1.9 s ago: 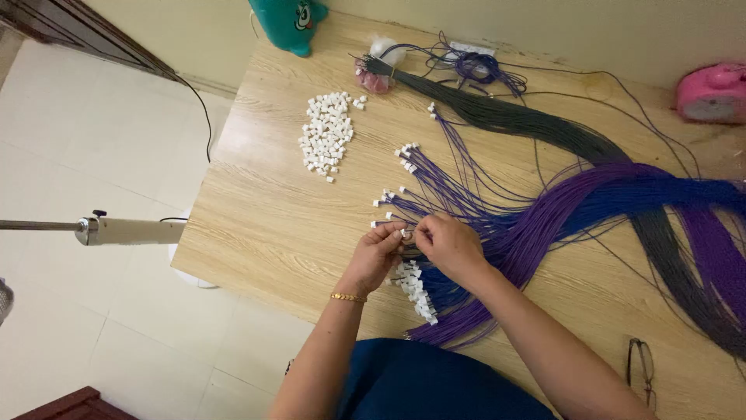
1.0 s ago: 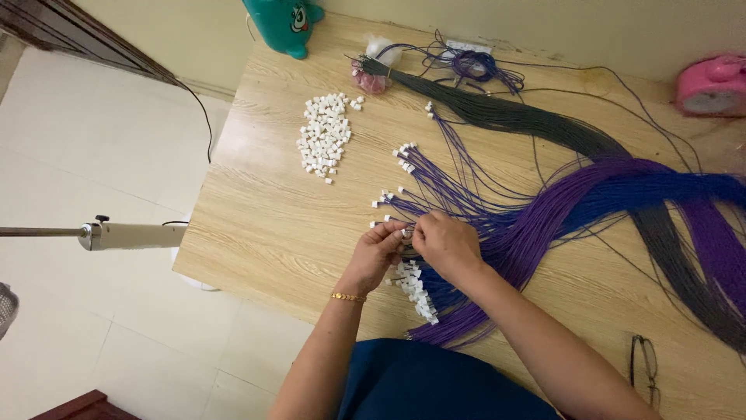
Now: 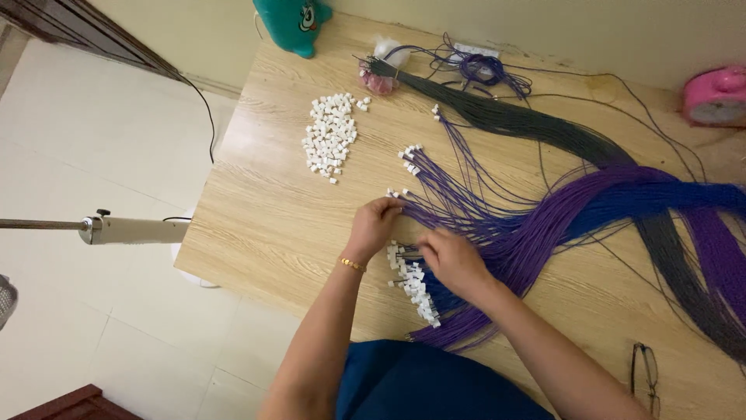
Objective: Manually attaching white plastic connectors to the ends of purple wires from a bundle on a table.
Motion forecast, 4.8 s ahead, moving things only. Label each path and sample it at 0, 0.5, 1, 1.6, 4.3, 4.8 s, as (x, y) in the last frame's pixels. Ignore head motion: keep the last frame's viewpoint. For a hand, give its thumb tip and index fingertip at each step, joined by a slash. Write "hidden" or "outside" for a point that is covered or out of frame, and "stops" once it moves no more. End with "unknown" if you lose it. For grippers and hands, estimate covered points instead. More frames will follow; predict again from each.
bunch of purple wires with white connectors: (441, 196) (439, 192) (440, 192) (460, 144) (466, 137) (466, 137)
left hand: (396, 209)/(401, 205) (406, 177)/(408, 173) (416, 248)/(415, 242) (413, 265)/(416, 260) unknown
right hand: (422, 248)/(423, 244) (446, 306)/(438, 297) (447, 238)/(429, 219) (454, 186)/(451, 172) unknown

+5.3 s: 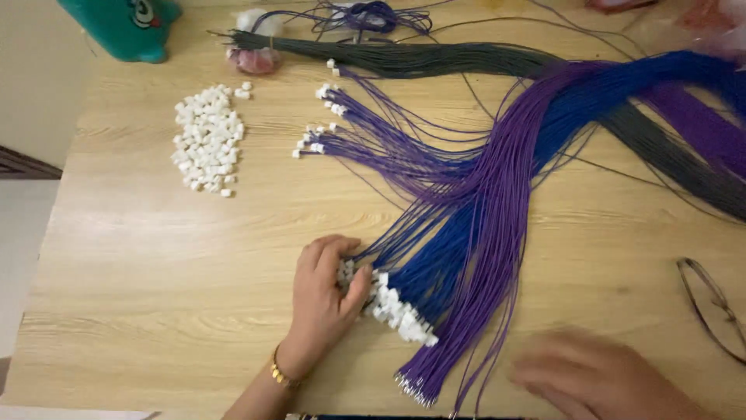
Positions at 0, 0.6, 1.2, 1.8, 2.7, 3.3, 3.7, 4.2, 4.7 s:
bunch of purple wires with bare metal tips: (422, 376) (412, 382) (407, 202) (395, 206) (410, 191) (395, 188) (396, 181) stops
white connector on blue wire: hidden hidden hidden hidden (366, 266) (364, 203) stops
left hand: (365, 270)/(354, 249) (339, 286)/(329, 260) (353, 281)/(347, 259) (368, 282)/(371, 259) (361, 269)/(362, 259) (359, 208)/(365, 201) stops
right hand: outside/(485, 409) (428, 388)/(421, 374) (397, 218)/(398, 210) (397, 217)/(393, 221) (403, 211)/(399, 213) (383, 207)/(385, 201) (382, 198)/(386, 193) stops

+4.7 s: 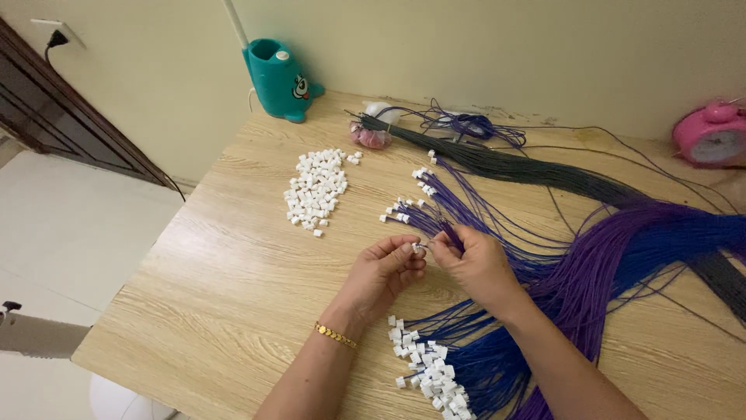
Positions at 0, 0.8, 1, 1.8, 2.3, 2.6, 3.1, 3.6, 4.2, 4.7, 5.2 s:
bunch of purple wires with bare metal tips: (452, 236) (457, 237) (430, 259) (449, 238) (449, 237) (446, 238) (441, 241) (427, 246) (438, 240) stops
white connector on blue wire: (416, 246) (415, 247) (413, 247) (416, 249) (417, 249) (417, 248) (421, 250) (396, 235) (398, 246) (398, 246) hidden
white connector on blue wire: hidden hidden hidden hidden hidden hidden hidden hidden (407, 301) (399, 280) (417, 239)
left hand: (407, 247)/(416, 240) (406, 246)/(416, 241) (405, 244)/(415, 240) (406, 246)/(415, 242) (409, 246)/(418, 242) (408, 245)/(418, 241) (413, 250)/(421, 244) (392, 235)/(394, 228) (399, 303)/(406, 296) (399, 284)/(405, 276) (411, 242)/(415, 237)
right hand: (434, 247)/(441, 247) (438, 245)/(441, 245) (421, 270)/(417, 270) (433, 244)/(439, 245) (435, 246)/(444, 245) (433, 247)/(442, 243) (430, 246)/(437, 249) (420, 254)/(415, 249) (425, 249)/(424, 246) stops

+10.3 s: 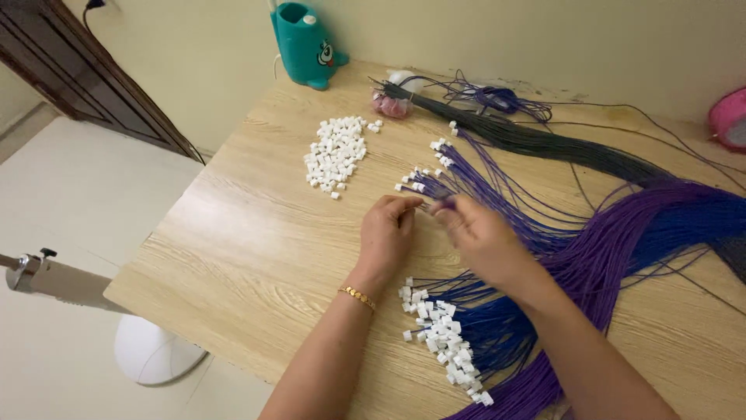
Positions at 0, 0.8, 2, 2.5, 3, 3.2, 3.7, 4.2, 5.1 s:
white connector on blue wire: (409, 281) (419, 257) (420, 222) (420, 220) (419, 221) (422, 221) (425, 221) hidden hidden
white connector on blue wire: hidden hidden (415, 281) (415, 281) (415, 281) (415, 281) (415, 281) (415, 281) (434, 217)
left hand: (411, 212)/(417, 202) (420, 264)/(419, 258) (414, 222)/(420, 214) (410, 220)/(417, 211) (410, 221)/(416, 211) (412, 222)/(418, 213) (418, 223)/(423, 218) (415, 259)/(411, 244) (425, 220)/(432, 217)
right hand: (440, 213)/(439, 212) (438, 228)/(437, 225) (436, 224)/(437, 226) (431, 226)/(434, 224) (433, 224)/(438, 226) (435, 223)/(447, 231) (436, 219)/(449, 226) (430, 224)/(432, 222) (442, 223)/(438, 225)

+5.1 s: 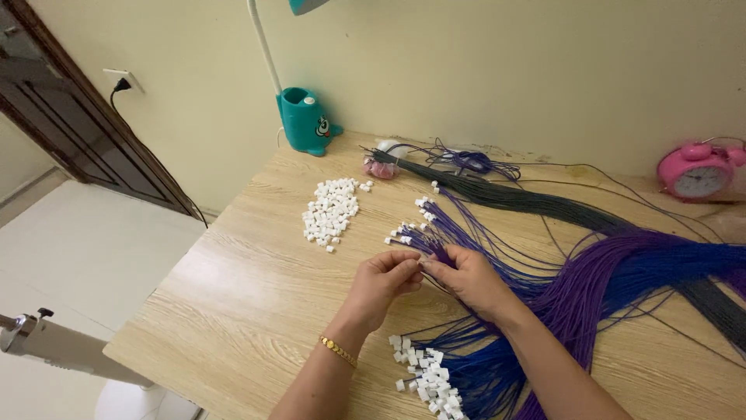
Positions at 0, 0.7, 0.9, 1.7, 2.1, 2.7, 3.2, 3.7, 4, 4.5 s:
bunch of purple wires with bare metal tips: (441, 253) (437, 255) (435, 256) (429, 257) (431, 256) (430, 251) (429, 264) (427, 266) (432, 264) (437, 266)
white connector on blue wire: (421, 259) (415, 264) (416, 265) (417, 267) (416, 269) (414, 266) (408, 287) (408, 287) hidden hidden
white connector on blue wire: hidden hidden hidden hidden hidden hidden hidden (406, 301) (416, 270) (415, 275)
left hand: (413, 262)/(420, 259) (407, 260)/(414, 258) (408, 261)/(416, 259) (413, 266)/(420, 265) (411, 265)/(418, 264) (411, 261)/(411, 257) (397, 318)/(400, 304) (399, 307)/(402, 300) (412, 274)/(417, 266) (411, 274)/(418, 272)
right hand: (428, 264)/(425, 266) (426, 265)/(437, 270) (425, 266)/(439, 272) (423, 266)/(437, 272) (424, 269)/(431, 274) (427, 258)/(429, 250) (425, 274)/(426, 275) (426, 278)/(425, 280) (425, 275)/(422, 276) (421, 275)/(425, 273)

